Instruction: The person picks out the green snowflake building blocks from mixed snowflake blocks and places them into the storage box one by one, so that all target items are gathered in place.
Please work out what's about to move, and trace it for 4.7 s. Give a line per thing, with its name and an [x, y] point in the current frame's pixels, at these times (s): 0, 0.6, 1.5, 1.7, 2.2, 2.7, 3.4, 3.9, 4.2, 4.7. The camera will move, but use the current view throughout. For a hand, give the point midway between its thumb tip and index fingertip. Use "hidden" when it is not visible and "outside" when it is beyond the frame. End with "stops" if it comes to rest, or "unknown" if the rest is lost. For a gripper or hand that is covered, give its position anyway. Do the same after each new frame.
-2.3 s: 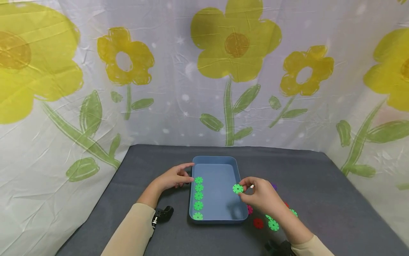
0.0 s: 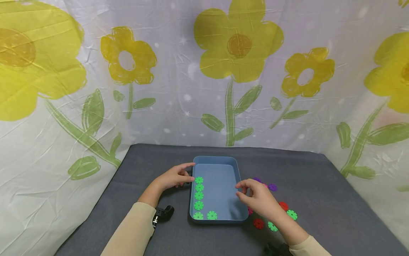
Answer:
green snowflake block: [270, 205] [270, 205] [270, 204] [270, 204] [266, 198] [246, 184] [215, 197] [211, 203] stops
right hand: [230, 191] [256, 190] [264, 204] [263, 204] [259, 197] [239, 184] [209, 194] [206, 201] [208, 199] [223, 195]

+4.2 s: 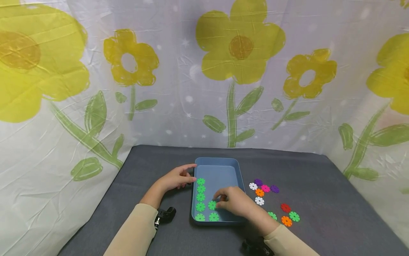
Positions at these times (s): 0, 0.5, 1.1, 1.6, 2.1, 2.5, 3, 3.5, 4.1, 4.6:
green snowflake block: [295, 216] [295, 216] [295, 216] [295, 216] [291, 215] [291, 214] [292, 210] [279, 192] [249, 183] [230, 183]
right hand: [210, 201] [225, 197] [265, 198] [292, 212] [285, 214] [286, 217] [288, 211] [275, 193] [247, 184] [229, 184]

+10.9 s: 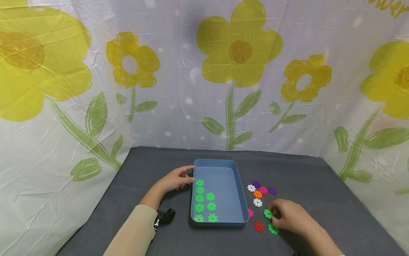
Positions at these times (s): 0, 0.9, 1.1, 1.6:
green snowflake block: [268, 213] [250, 183] [240, 179] [221, 177]
right hand: [265, 214] [247, 184] [237, 180] [218, 177]

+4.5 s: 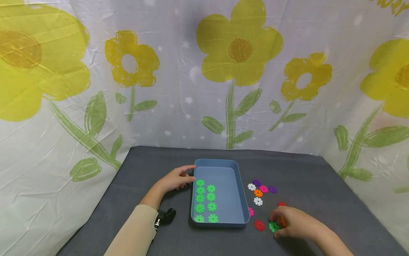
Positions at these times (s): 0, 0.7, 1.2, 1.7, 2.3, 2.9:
green snowflake block: [273, 227] [274, 228] [270, 208] [252, 190] [228, 176] [212, 177]
right hand: [267, 226] [271, 229] [267, 210] [249, 192] [225, 178] [208, 177]

